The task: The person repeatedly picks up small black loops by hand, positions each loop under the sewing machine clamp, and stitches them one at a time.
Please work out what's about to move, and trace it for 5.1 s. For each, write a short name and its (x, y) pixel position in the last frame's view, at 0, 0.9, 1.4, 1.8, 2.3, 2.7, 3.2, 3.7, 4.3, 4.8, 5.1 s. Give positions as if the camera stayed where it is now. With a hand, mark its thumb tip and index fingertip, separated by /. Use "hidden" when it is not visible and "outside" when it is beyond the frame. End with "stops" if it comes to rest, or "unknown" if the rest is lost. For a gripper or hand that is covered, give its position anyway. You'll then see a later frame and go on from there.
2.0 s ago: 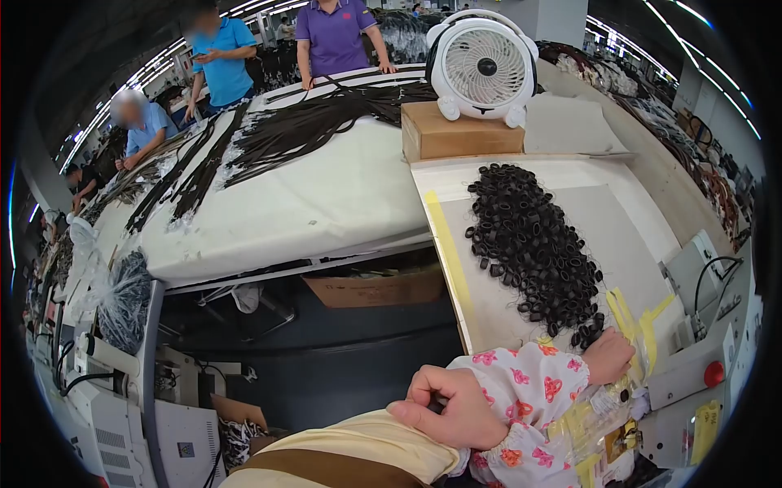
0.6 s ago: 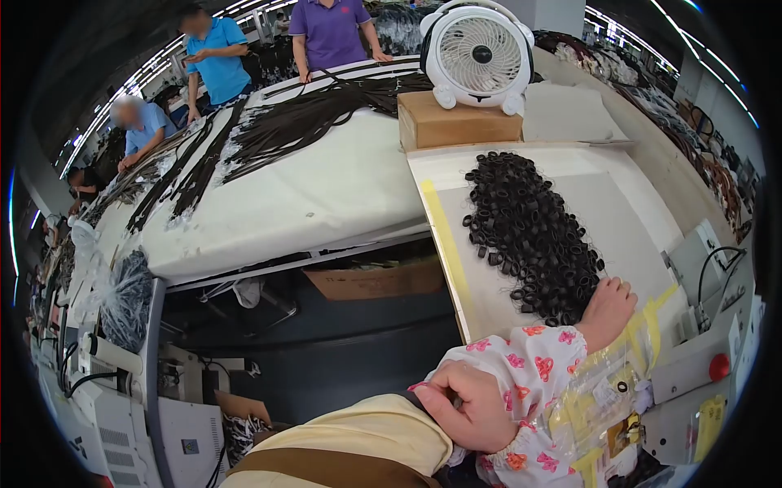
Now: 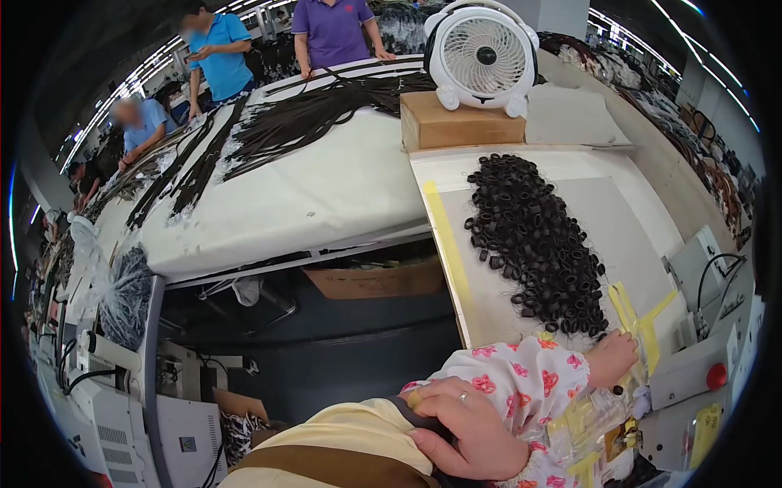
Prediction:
right hand: (403, 435)/(415, 413) (417, 458)/(427, 427) (412, 465)/(427, 445) (423, 462)/(436, 444) (418, 466)/(414, 425) (407, 457)/(421, 428) (420, 466)/(430, 441) (404, 459)/(425, 427) (407, 463)/(405, 405) (409, 457)/(430, 418) (417, 452)/(449, 439)

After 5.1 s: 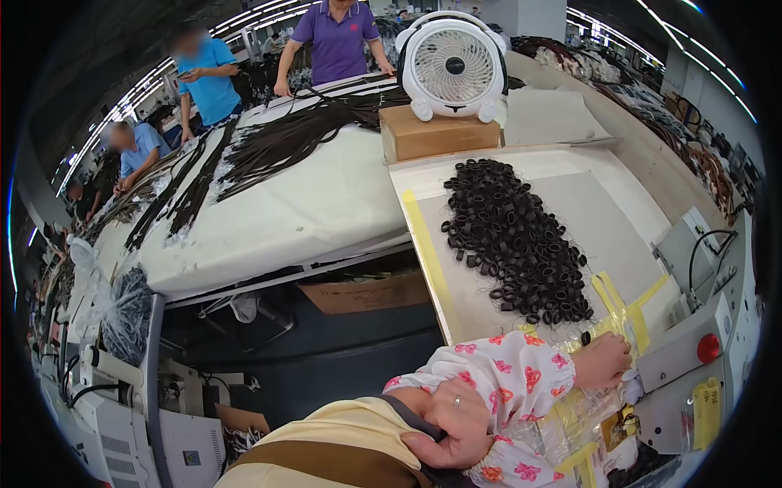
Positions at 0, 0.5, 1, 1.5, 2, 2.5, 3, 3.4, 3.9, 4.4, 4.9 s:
left hand: (616, 378)/(617, 367) (618, 376)/(618, 371) (618, 377)/(618, 372) (613, 390)/(619, 382) (613, 390)/(624, 374) (611, 392)/(615, 382) (612, 391)/(622, 376) (613, 390)/(622, 374) (615, 389)/(624, 375) (614, 388)/(621, 376) (617, 346)/(614, 346)
right hand: (392, 437)/(425, 424) (394, 446)/(392, 419) (394, 439)/(401, 411) (385, 432)/(390, 396) (398, 425)/(403, 396) (400, 419)/(406, 395) (398, 420)/(407, 396) (398, 420)/(407, 396) (399, 420)/(407, 396) (400, 418)/(408, 394) (402, 423)/(414, 403)

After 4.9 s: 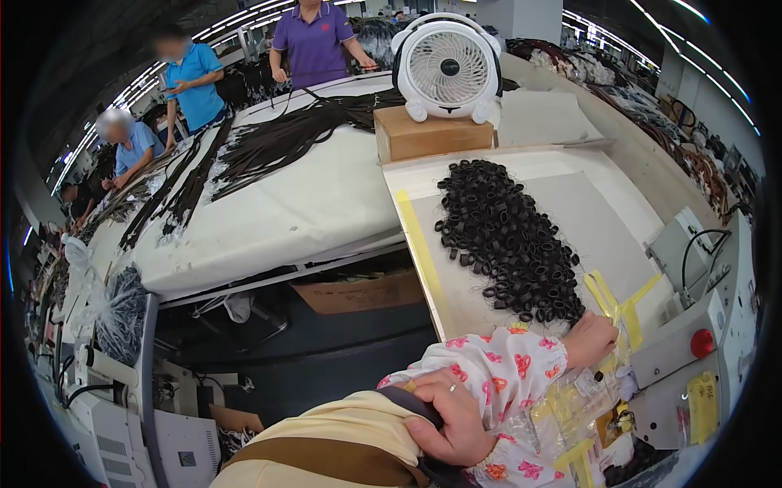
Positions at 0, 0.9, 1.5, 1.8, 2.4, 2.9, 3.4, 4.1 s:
left hand: (610, 344)/(607, 344) (607, 352)/(605, 352) (611, 348)/(609, 347) (610, 352)/(608, 349) (613, 282)/(613, 289) (614, 358)/(621, 344) (591, 406)/(600, 399) (583, 386)/(594, 378)
right hand: (398, 419)/(409, 399) (394, 451)/(414, 439) (397, 456)/(414, 437) (409, 460)/(422, 446) (420, 459)/(418, 446) (488, 467)/(495, 442) unknown

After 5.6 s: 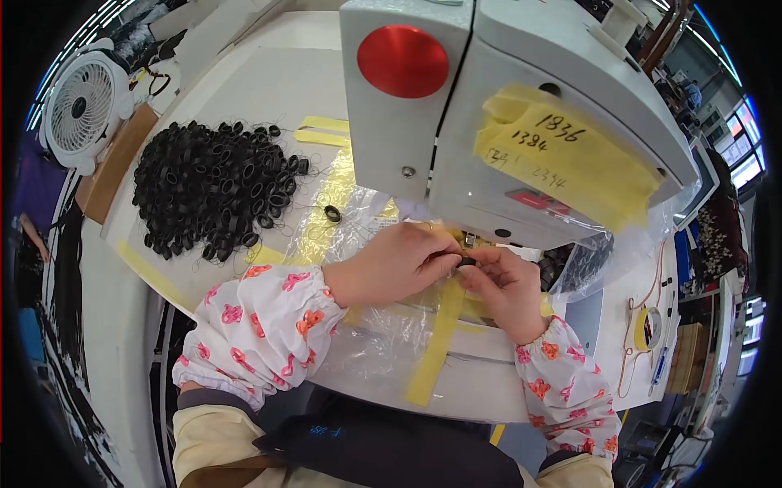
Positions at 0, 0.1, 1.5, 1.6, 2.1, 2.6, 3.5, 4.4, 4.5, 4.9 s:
small black loop: (466, 261) (465, 263) hidden hidden (441, 260) (470, 244) hidden hidden hidden hidden
left hand: (447, 262)/(452, 252) (451, 262)/(455, 252) (445, 278)/(452, 271) (442, 275)/(448, 268) (457, 279)/(445, 268) (460, 253)/(460, 236) (449, 244)/(464, 230) (447, 240)/(457, 229) stops
right hand: (462, 271)/(465, 256) (462, 272)/(466, 257) (458, 298)/(457, 269) (460, 299)/(459, 277) (463, 285)/(469, 276) (477, 256)/(481, 238) (477, 291)/(476, 263) stops

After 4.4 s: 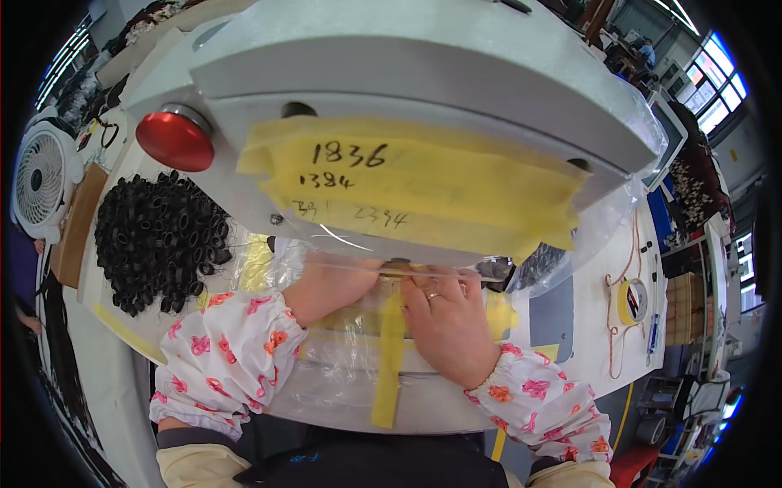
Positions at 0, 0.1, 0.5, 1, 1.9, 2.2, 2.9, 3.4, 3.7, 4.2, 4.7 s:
left hand: (379, 258)/(389, 244) (381, 254)/(387, 242) (379, 255)/(388, 241) (381, 281)/(376, 275) (389, 280)/(394, 258) (395, 284)/(403, 259) (383, 267)/(391, 252) (376, 259)/(381, 245) (377, 255)/(381, 249) (374, 262)/(378, 254) (378, 258)/(386, 246)
right hand: (415, 307)/(412, 280) (413, 308)/(410, 281) (414, 307)/(411, 283) (418, 294)/(425, 276) (407, 277)/(410, 266) (404, 279)/(407, 270) (419, 310)/(414, 281) stops

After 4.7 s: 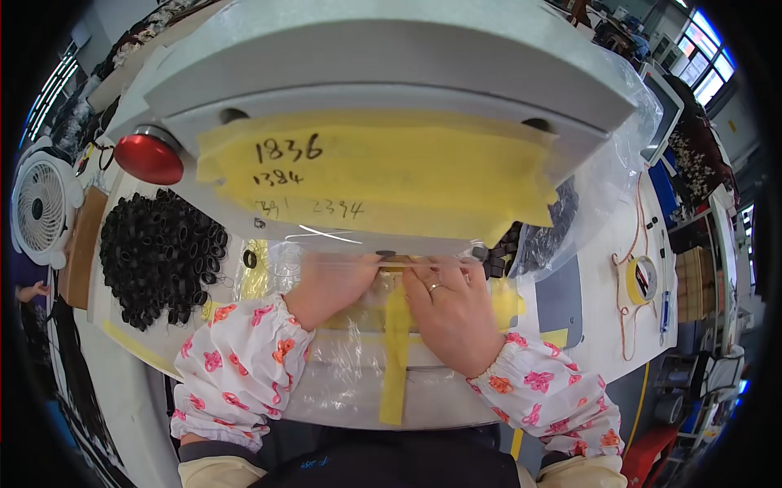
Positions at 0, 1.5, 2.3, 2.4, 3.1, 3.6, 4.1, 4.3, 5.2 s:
small black loop: hidden (421, 267) (406, 280) (409, 282) (405, 269) (401, 260) hidden hidden hidden
left hand: (375, 254)/(382, 241) (378, 268)/(383, 249) (392, 286)/(386, 280) (394, 292)/(391, 276) (394, 285)/(387, 277) (394, 268)/(393, 248) (390, 263)/(386, 247) (383, 269)/(384, 256) (377, 253)/(385, 239)
right hand: (420, 299)/(414, 272) (431, 266)/(420, 254) (411, 279)/(402, 267) (412, 281)/(406, 272) (404, 293)/(398, 282) (412, 268)/(410, 250) (420, 289)/(412, 265) (422, 296)/(413, 268) (419, 298)/(413, 273)

